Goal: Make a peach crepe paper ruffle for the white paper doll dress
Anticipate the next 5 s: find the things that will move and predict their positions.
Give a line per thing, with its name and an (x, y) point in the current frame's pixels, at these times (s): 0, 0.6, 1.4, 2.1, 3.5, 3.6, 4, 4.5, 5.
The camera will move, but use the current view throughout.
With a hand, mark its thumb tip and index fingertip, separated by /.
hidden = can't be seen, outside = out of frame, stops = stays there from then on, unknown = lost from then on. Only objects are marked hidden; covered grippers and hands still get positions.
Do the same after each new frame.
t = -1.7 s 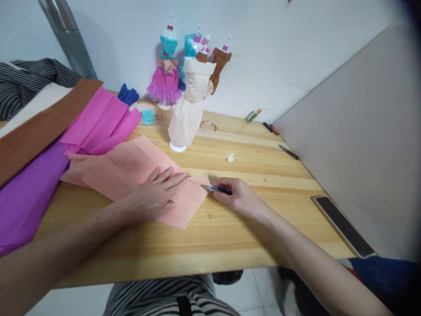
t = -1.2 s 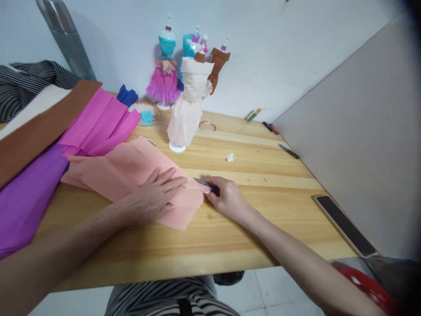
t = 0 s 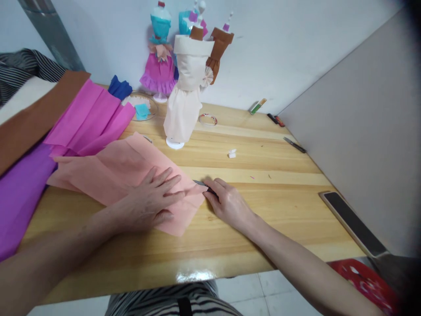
blue-handled thread snips: (206, 186) (207, 188) (201, 183) (201, 183) (194, 177) (194, 177) (195, 177) (195, 178) (192, 175)
right hand: (207, 191)/(202, 186) (209, 193)/(202, 185) (208, 191)/(197, 179) (208, 190)/(197, 180) (198, 185)/(190, 172) (197, 185)/(189, 172) (198, 186)/(190, 173) (196, 186)/(188, 172) (194, 182)/(186, 170)

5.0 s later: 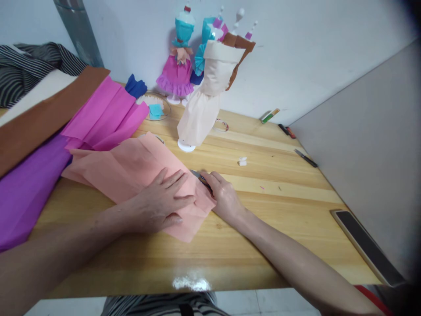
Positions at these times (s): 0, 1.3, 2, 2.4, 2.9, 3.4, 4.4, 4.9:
peach crepe paper sheet: (139, 173) (140, 176) (140, 178) (140, 178) (141, 179) (140, 181) (159, 207) (160, 208)
blue-handled thread snips: (203, 179) (197, 177) (195, 178) (194, 176) (193, 175) (192, 175) (195, 181) (192, 178)
left hand: (179, 217)/(191, 200) (179, 223)/(190, 206) (178, 227)/(190, 208) (179, 227)/(192, 209) (179, 229)/(193, 210) (179, 233)/(193, 213) (178, 203)/(182, 188) (178, 203)/(184, 188)
right hand: (204, 187)/(197, 173) (197, 182)/(193, 172) (195, 182)/(192, 173) (193, 181)/(191, 171) (192, 180)/(189, 170) (192, 180)/(189, 170) (197, 187)/(192, 175) (196, 183)/(191, 173)

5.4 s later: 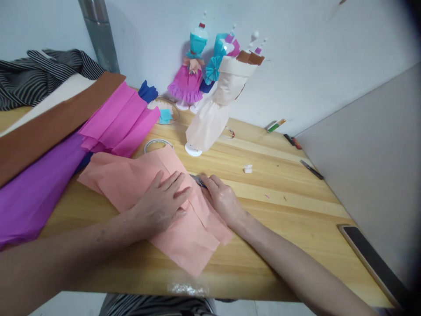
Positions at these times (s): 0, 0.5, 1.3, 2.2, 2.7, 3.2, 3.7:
blue-handled thread snips: (199, 182) (197, 180) (195, 176) (192, 174) (190, 172) (188, 169) (186, 166)
right hand: (202, 187)/(198, 178) (201, 184)/(196, 176) (198, 182)/(193, 173) (196, 179)/(191, 170) (193, 175)/(188, 168) (190, 172)/(186, 165) (187, 170)/(184, 162)

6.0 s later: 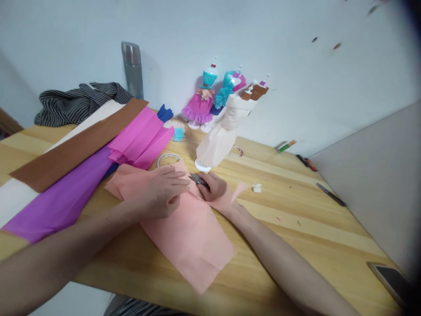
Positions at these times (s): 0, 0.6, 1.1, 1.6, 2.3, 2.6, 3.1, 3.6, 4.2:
peach crepe paper sheet: (175, 223) (173, 219) (175, 219) (177, 218) (179, 215) (181, 219) stops
blue-handled thread snips: (199, 181) (200, 179) (200, 185) (209, 189) (211, 188) (212, 188) (213, 188) stops
left hand: (174, 190)/(190, 188) (192, 157)/(181, 166) (180, 165)/(185, 157) (182, 166)/(190, 156) (187, 168)/(196, 158) (190, 170)/(199, 160) (190, 174)/(203, 162) (192, 174)/(205, 162) (201, 175)/(203, 172)
right hand: (200, 184)/(196, 180) (200, 185)/(195, 177) (197, 189)/(191, 185) (206, 183)/(200, 188) (208, 184)/(200, 186) (210, 183)/(202, 186) (211, 184)/(203, 188) stops

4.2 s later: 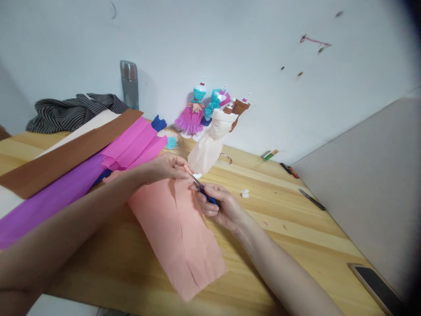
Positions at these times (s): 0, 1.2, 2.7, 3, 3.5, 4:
left hand: (191, 180)/(193, 177) (186, 177)/(190, 172) (192, 186)/(188, 186) (191, 185)/(191, 185) stops

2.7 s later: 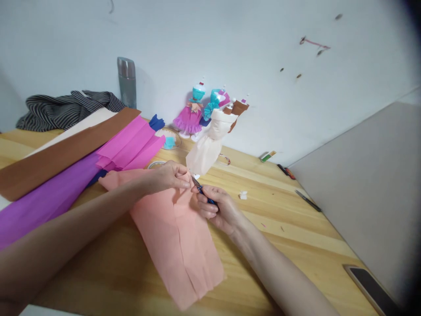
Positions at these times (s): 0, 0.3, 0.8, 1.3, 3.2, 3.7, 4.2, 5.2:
peach crepe paper sheet: (171, 230) (171, 230) (171, 231) (170, 232) hidden (67, 124) (77, 119) (107, 151)
blue-handled thread snips: (203, 191) (203, 192) (203, 192) (201, 192) (214, 205) (210, 204) (200, 210) (213, 199)
peach crepe paper strip: hidden hidden hidden hidden (234, 237) (241, 260) stops
white tape roll: (158, 166) (158, 166) (158, 166) (158, 166) (158, 166) (158, 166) (158, 166) (169, 180)
right hand: (201, 189)/(196, 191) (202, 189)/(195, 192) (202, 188)/(196, 192) (200, 190)/(195, 193) (221, 212)/(220, 215) (218, 210)/(216, 211) (204, 214)/(204, 216) (211, 203)/(212, 203)

